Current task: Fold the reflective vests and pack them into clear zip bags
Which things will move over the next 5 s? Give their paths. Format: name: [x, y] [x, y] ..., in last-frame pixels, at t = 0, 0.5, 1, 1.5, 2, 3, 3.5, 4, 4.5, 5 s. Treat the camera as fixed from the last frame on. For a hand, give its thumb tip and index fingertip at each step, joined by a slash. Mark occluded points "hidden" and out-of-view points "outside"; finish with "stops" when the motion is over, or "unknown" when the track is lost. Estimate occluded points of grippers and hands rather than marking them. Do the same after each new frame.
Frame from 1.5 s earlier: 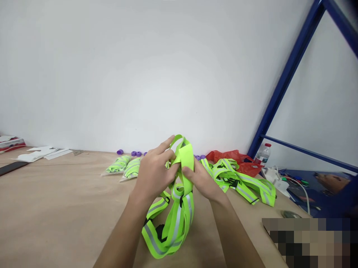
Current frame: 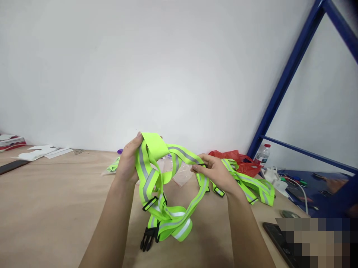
neon green reflective strap vest: [159, 192] [161, 202] [160, 167] [178, 184] [182, 183] [158, 180] [160, 186] [169, 190] [173, 192] [176, 198]
left hand: [144, 130]/[155, 137] [129, 129]/[136, 141] [123, 130]/[125, 135] [165, 162]/[153, 172] [153, 167]/[148, 165] [148, 142]/[154, 140] [153, 137]/[155, 148] [161, 142]/[158, 159] [169, 150]/[156, 170] [190, 165]/[187, 152]
right hand: [191, 166]/[191, 163] [223, 148]/[221, 150] [238, 147]/[243, 145] [242, 149]/[246, 146] [251, 149]/[253, 143] [216, 148]/[219, 145] [202, 157]/[200, 150] [194, 155]/[191, 150] [193, 160]/[188, 154] [195, 158]/[190, 148]

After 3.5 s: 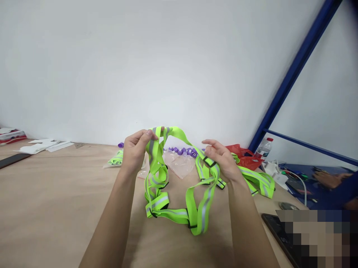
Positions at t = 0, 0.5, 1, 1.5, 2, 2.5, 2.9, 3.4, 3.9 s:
neon green reflective strap vest: [161, 179] [171, 183] [175, 184] [178, 190] [175, 187] [174, 187] [168, 184] [161, 178] [153, 174]
left hand: [154, 129]/[156, 141] [162, 134]/[159, 152] [170, 142]/[157, 162] [192, 158]/[188, 145] [189, 152]/[182, 134] [185, 145]/[179, 130] [171, 135]/[163, 124] [152, 128]/[142, 120] [151, 127]/[142, 123]
right hand: [204, 150]/[202, 143] [196, 148]/[193, 143] [195, 153]/[189, 147] [198, 151]/[192, 141] [195, 152]/[197, 143] [194, 151]/[189, 147] [190, 163]/[186, 163] [176, 184]/[175, 177] [163, 196]/[166, 192]

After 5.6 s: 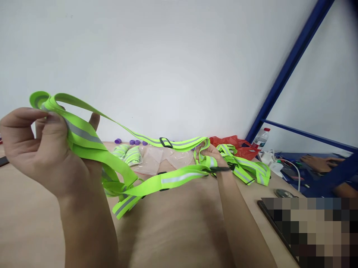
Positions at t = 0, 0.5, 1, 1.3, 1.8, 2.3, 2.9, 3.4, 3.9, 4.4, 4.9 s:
neon green reflective strap vest: [124, 167] [132, 165] [147, 185] [159, 196] [165, 200] [166, 198] [200, 168] [212, 162] [193, 173] [184, 180] [170, 171]
right hand: [200, 152]/[201, 147] [200, 153]/[196, 151] [192, 163]/[189, 171] [194, 150]/[187, 144] [179, 153]/[177, 169] [180, 151]/[183, 164] [247, 132]/[230, 141] [248, 127]/[239, 140] [205, 138]/[208, 155] [183, 147]/[186, 147] [188, 163]/[193, 164]

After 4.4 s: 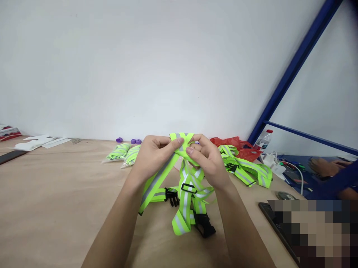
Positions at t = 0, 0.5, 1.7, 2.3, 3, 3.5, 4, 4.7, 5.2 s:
neon green reflective strap vest: [186, 180] [172, 170] [167, 172] [164, 160] [158, 163] [164, 164] [168, 164] [167, 160] [161, 155]
left hand: [184, 139]/[165, 157] [150, 120]/[153, 138] [150, 130]/[139, 149] [147, 128]/[140, 145] [146, 125]/[141, 141] [170, 132]/[165, 150] [174, 134]/[168, 151] [147, 128]/[141, 143] [133, 125]/[130, 139]
right hand: [186, 147]/[189, 147] [190, 163]/[195, 164] [204, 144]/[203, 143] [198, 148]/[205, 148] [188, 172]/[191, 172] [169, 166]/[168, 166] [172, 171]/[172, 173] [204, 142]/[203, 144] [213, 139]/[215, 142]

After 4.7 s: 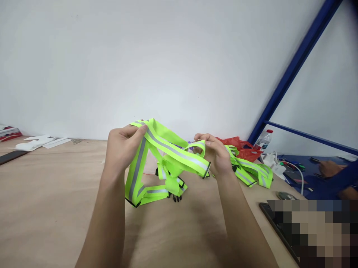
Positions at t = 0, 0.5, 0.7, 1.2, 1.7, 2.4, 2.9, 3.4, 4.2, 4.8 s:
neon green reflective strap vest: [167, 160] [161, 155] [156, 158] [163, 167] [170, 154] [174, 165] [176, 170] [179, 187] [191, 179] [185, 171]
left hand: [147, 128]/[142, 143] [134, 125]/[130, 139] [135, 124]/[131, 141] [144, 131]/[137, 145] unknown
right hand: [204, 142]/[203, 144] [213, 138]/[215, 142] [191, 155]/[192, 156] [201, 142]/[203, 149] [240, 134]/[242, 146] [221, 153]/[220, 160] [204, 164]/[199, 167] [203, 161]/[189, 156] [200, 138]/[199, 144] [216, 132]/[211, 139]

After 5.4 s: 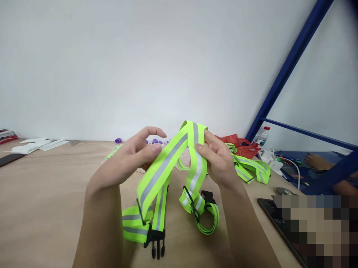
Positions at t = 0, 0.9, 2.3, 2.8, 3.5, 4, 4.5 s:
neon green reflective strap vest: [171, 175] [159, 176] [128, 155] [127, 158] [148, 172] [171, 190] [168, 189]
left hand: [164, 145]/[165, 139] [147, 113]/[156, 121] unknown
right hand: [193, 142]/[187, 133] [174, 168]/[173, 171] [191, 155]/[188, 155] [194, 150]/[191, 154] [209, 155]/[204, 159] [193, 162]/[183, 154] [172, 175]/[168, 168]

